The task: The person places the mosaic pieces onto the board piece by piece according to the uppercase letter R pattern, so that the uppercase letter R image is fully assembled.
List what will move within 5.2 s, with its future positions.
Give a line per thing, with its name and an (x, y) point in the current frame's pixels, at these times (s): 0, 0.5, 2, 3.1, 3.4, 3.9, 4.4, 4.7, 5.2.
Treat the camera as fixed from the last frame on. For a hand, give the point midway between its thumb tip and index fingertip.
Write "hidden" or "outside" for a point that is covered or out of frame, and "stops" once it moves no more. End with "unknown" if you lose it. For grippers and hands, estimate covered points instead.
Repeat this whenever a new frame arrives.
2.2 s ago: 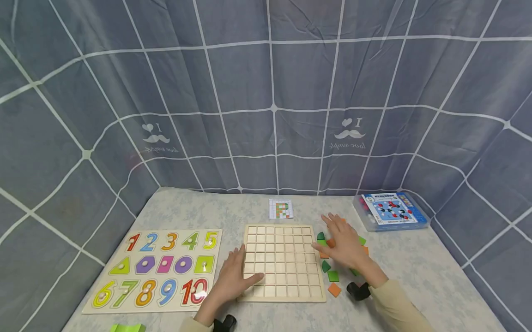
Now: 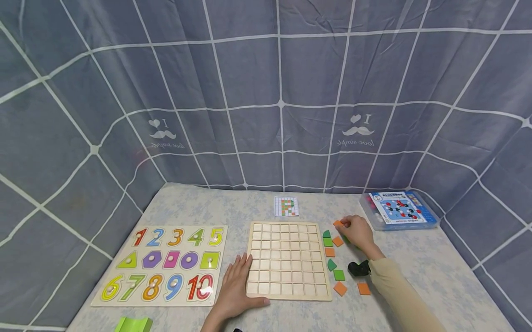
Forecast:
orange square tile: (338, 224) (337, 224) (280, 232) (275, 236) stops
right hand: (337, 227) (337, 226) (277, 233) (272, 235) (274, 232) (300, 221) (335, 221) (343, 229) (345, 234)

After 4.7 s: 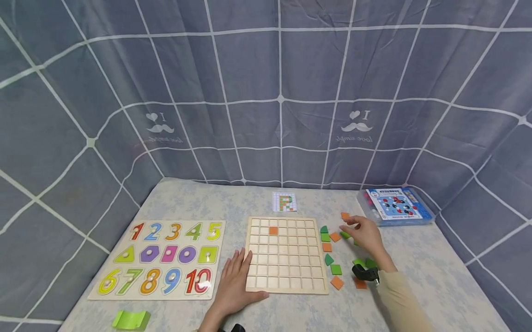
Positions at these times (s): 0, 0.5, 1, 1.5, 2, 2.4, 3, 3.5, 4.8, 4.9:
light green square tile: (345, 234) (345, 235) (344, 234) (344, 232) (345, 231) (345, 231) (338, 230) (314, 226) (283, 229) (282, 229)
right hand: (340, 224) (343, 230) (342, 233) (344, 235) (343, 234) (343, 232) (336, 226) (311, 221) (280, 229) (280, 229)

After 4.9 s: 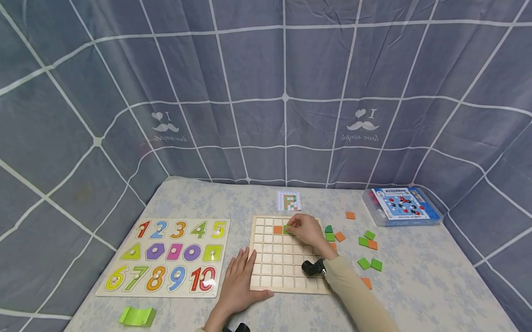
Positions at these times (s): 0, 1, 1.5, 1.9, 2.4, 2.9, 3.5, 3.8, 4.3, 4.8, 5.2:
right hand: (284, 228) (284, 230) (288, 227) (306, 225) (327, 229) (334, 231) (336, 234) (336, 235) (337, 235) (336, 234) (334, 231)

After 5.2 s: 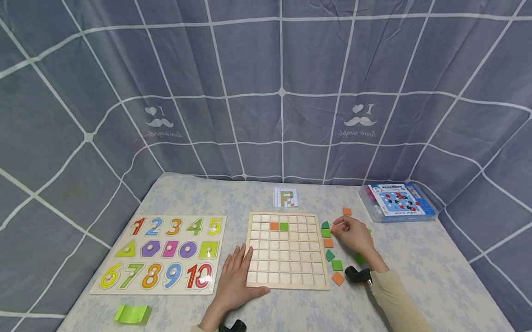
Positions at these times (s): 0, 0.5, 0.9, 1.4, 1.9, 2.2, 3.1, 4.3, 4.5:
orange square tile: (336, 229) (324, 225) (307, 224) (296, 226) stops
right hand: (331, 227) (318, 225) (302, 224) (291, 226) (288, 226) (289, 225) (289, 226) (319, 220) (323, 221)

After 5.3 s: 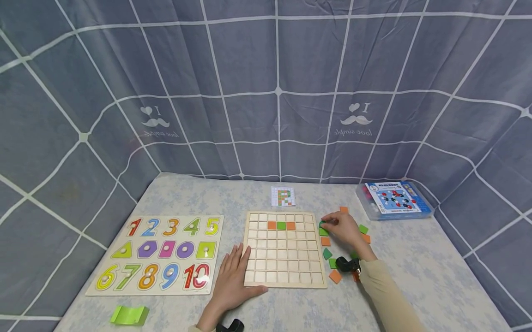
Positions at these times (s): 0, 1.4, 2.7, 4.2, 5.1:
dark green quarter-circle tile: (322, 224) (324, 224) (301, 226) stops
right hand: (319, 223) (323, 223) (296, 222) (295, 225) (311, 222)

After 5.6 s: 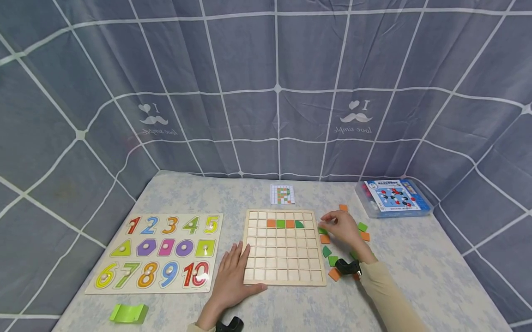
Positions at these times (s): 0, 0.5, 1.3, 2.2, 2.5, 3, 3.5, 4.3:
light green square tile: (322, 231) (322, 229) (322, 229) (315, 225) (293, 227) (273, 231) stops
right hand: (318, 223) (318, 226) (319, 230) (311, 224) (288, 226) (269, 231) (267, 231) (273, 233)

